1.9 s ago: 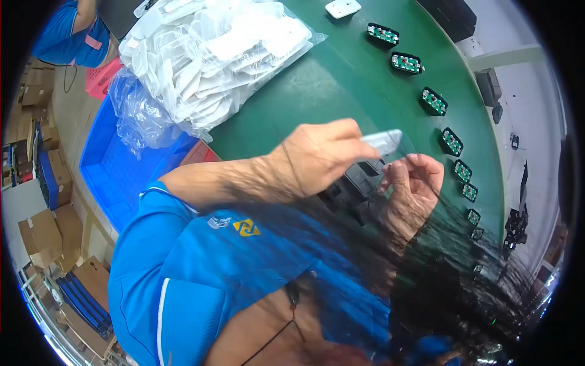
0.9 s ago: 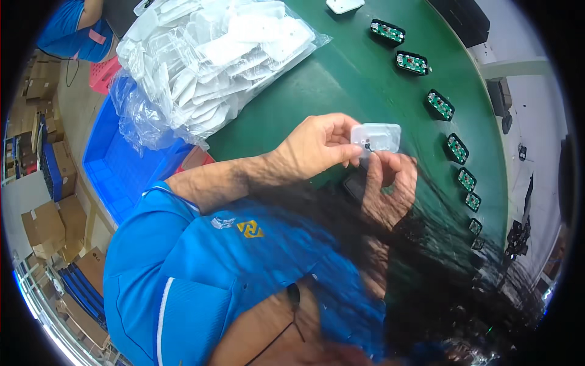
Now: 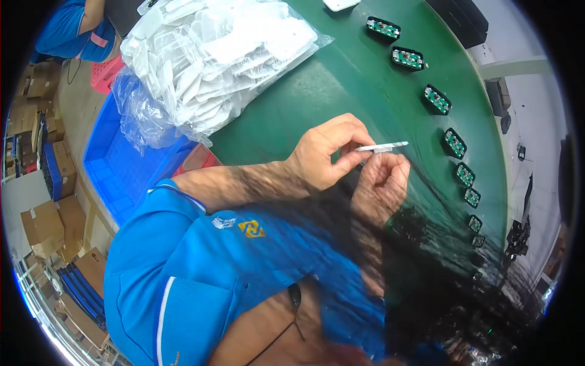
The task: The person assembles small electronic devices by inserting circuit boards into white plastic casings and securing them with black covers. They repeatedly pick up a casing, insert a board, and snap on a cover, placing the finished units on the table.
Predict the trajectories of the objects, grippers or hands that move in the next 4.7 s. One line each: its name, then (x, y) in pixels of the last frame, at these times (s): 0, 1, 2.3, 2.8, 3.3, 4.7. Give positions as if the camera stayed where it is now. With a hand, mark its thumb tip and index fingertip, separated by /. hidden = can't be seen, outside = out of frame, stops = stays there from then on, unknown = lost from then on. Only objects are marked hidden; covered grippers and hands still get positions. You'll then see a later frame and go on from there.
white plastic cover: (382, 146) (372, 146) hidden (369, 156) (380, 167) (349, 120)
left hand: (363, 155)/(368, 146) (358, 157)/(354, 154) (357, 150)/(343, 145) (346, 177)/(335, 169) (361, 175)/(364, 171) (339, 105)/(341, 98)
right hand: (372, 152)/(374, 163) (365, 165)/(377, 158) (353, 150)/(355, 143) (365, 170)/(368, 169) (373, 181)/(379, 183) (386, 60)/(399, 54)

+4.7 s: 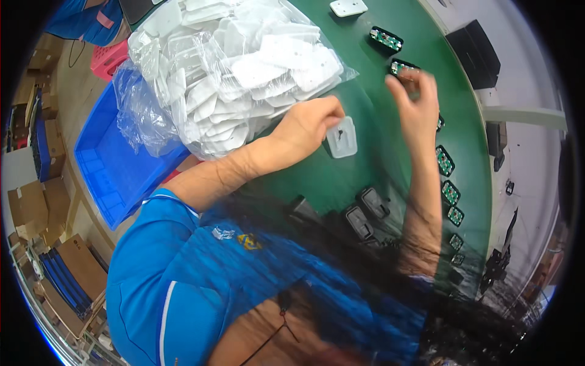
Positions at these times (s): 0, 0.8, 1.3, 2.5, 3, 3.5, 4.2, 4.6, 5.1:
white plastic cover: (342, 137) (353, 130) (358, 139) (397, 34) (383, 33) (367, 32) stops
white plastic cover: hidden hidden hidden hidden hidden hidden (245, 90) (359, 186) (382, 200)
black casing with circuit board: (386, 40) (395, 164) (379, 143) (397, 43) (383, 40) (368, 37) stops
left hand: (334, 122)/(337, 115) (331, 145)/(346, 123) (345, 140)/(370, 123) (384, 37)/(371, 35) (339, 17)/(324, 21) (277, 45)/(252, 46) (237, 118)/(261, 105) (351, 205)/(364, 192) (370, 207)/(386, 198)
right hand: (387, 81)/(402, 76) (396, 173)/(406, 156) (389, 165)/(393, 142) (453, 126)/(450, 115) (416, 251)/(423, 249) (405, 248)/(406, 248) (408, 232)/(408, 229) (377, 212)/(376, 210) (381, 215)/(382, 211)

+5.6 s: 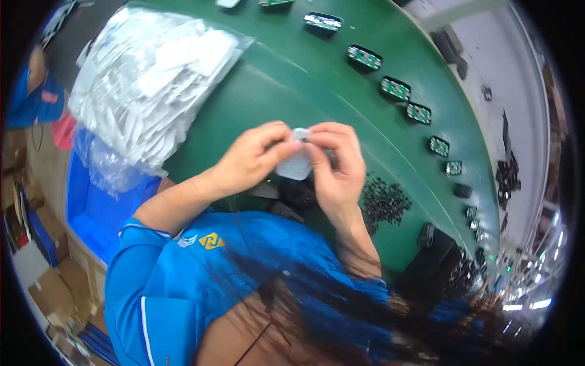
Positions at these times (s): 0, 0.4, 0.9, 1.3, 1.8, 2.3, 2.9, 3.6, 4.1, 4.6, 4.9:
white plastic cover: (295, 157) (295, 136) (309, 126) (321, 124) (324, 131) (321, 133) (317, 143) (291, 110) (294, 134) (298, 114) (283, 118)
black casing with circuit board: (276, 2) (276, 2) (276, 2) (276, 2) (276, 2) (276, 2) (276, 2) (276, 2) (287, 5) (331, 107) (282, 110)
small black button: (303, 140) (303, 140) (323, 132) (311, 130) (310, 138) (309, 145) (296, 126) (282, 107) (288, 110) (294, 112) hidden
left hand: (294, 148)/(290, 151) (287, 141)/(299, 136) (296, 134)/(297, 119) (302, 139)/(303, 130) (303, 143)/(309, 130) (303, 141)/(301, 137) (303, 150)/(302, 145) (271, 101)/(271, 100) (294, 128)/(283, 102) (277, 125)/(289, 102) (261, 118)/(279, 92)
right hand: (310, 145)/(310, 140) (308, 153)/(316, 149) (324, 142)/(332, 142) (311, 139)/(318, 141) (313, 139)/(320, 147) (317, 143)/(335, 128) (311, 151)/(324, 144) (308, 85)/(320, 67) (291, 13)/outside (343, 122)/(347, 99) (311, 124)/(304, 96)

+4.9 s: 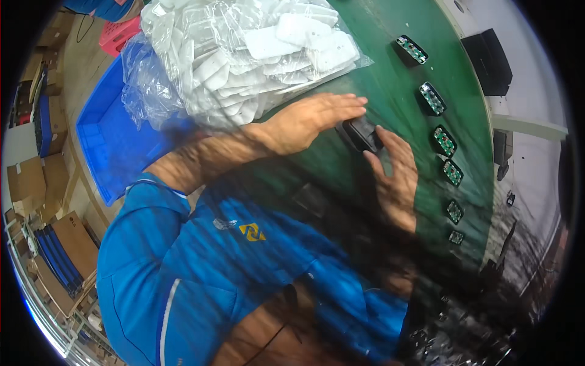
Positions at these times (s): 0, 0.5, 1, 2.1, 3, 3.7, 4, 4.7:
white plastic cover: (346, 134) hidden hidden hidden hidden (375, 21) stops
black casing with circuit board: (363, 133) (356, 135) (360, 134) (361, 139) hidden (375, 33) (375, 33) hidden
left hand: (332, 125)/(363, 113) (323, 134)/(354, 127) (330, 121)/(364, 118) (330, 129)/(360, 126) (355, 7)/(344, 17) (260, 8)/(239, 3) (246, 96)/(235, 79) (258, 97)/(265, 91)
right hand: (371, 154)/(381, 128) (364, 156)/(365, 129) (371, 146)/(376, 122) (368, 153)/(373, 130) (455, 212)/(457, 206) (402, 246)/(404, 245) (410, 249)/(414, 246) (420, 249)/(422, 245)

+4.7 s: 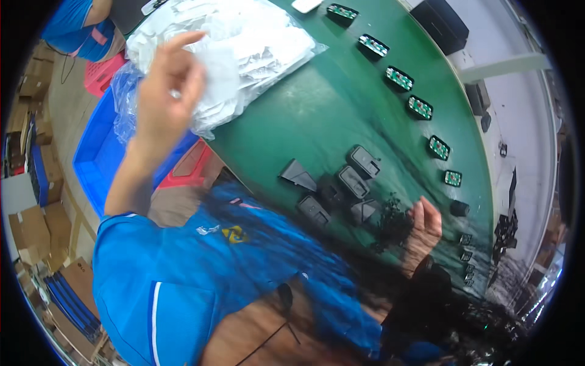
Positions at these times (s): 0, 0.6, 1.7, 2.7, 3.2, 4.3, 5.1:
white plastic cover: (216, 75) (353, 160) (363, 147) (358, 158) (334, 124) (340, 125) hidden
black casing with circuit board: (342, 14) (342, 14) (342, 14) (342, 14) (342, 14) (379, 125) (339, 123)
left hand: (198, 69)/(203, 63) (359, 155)/(366, 144) (347, 150)/(351, 145) (348, 161)/(348, 158) (324, 111)/(327, 110) (319, 126)/(348, 113) (307, 130)/(331, 114)
right hand: (420, 204)/(420, 200) (368, 158)/(379, 144) (362, 157)/(369, 158) (355, 163)/(367, 160) (356, 42)/(367, 30) (386, 140)/(392, 119) (342, 139)/(342, 116)

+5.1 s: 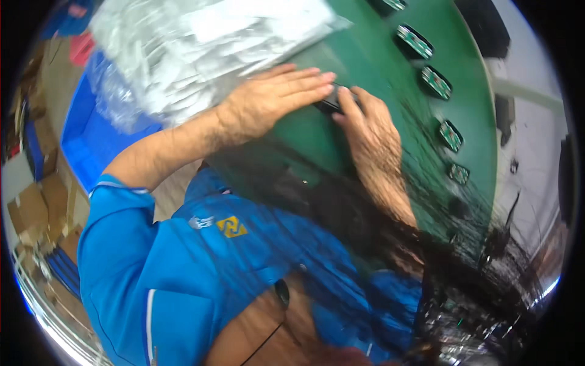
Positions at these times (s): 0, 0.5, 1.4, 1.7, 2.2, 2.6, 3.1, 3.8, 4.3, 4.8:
white plastic cover: hidden hidden hidden hidden hidden (311, 167) (369, 206) (377, 161) (386, 183) (390, 173)
black casing with circuit board: (335, 101) (378, 70) outside outside outside outside hidden hidden hidden hidden
small black button: hidden hidden hidden hidden hidden hidden hidden (404, 181) (391, 177) (378, 174)
left hand: (293, 104)/(326, 87) (356, 70)/(361, 48) outside outside (191, 68)/(180, 57) (297, 151)/(321, 135) (373, 193)/(383, 186) (369, 180)/(376, 160) (367, 188)/(373, 179) (367, 184)/(371, 176)
right hand: (338, 119)/(341, 92) (397, 73)/(395, 56) (400, 217)/(408, 213) (403, 210)/(406, 210) (422, 212)/(424, 207) (400, 206)/(423, 192) (378, 204)/(387, 201) (398, 187)/(404, 186) (375, 194)/(385, 194) (378, 181)/(384, 183)

